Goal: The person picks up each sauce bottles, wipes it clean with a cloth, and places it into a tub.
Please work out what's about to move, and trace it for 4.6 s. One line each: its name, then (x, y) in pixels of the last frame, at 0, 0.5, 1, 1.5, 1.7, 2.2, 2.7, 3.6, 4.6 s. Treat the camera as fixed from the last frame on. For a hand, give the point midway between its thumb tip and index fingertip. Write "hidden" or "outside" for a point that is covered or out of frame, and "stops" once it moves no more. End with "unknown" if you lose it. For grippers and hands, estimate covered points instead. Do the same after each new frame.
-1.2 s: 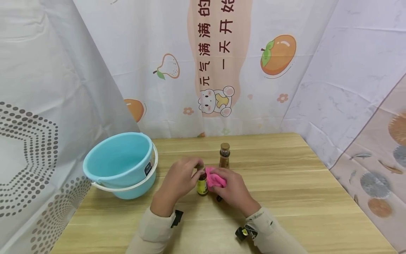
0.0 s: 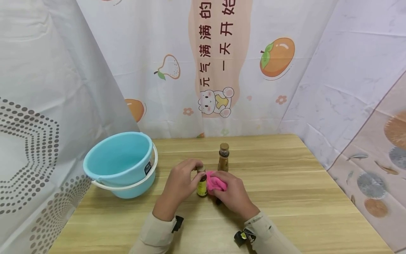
right hand: (209, 184) (210, 178) (210, 179) (211, 179) (211, 179) (210, 182) (209, 185) (209, 181) (208, 176)

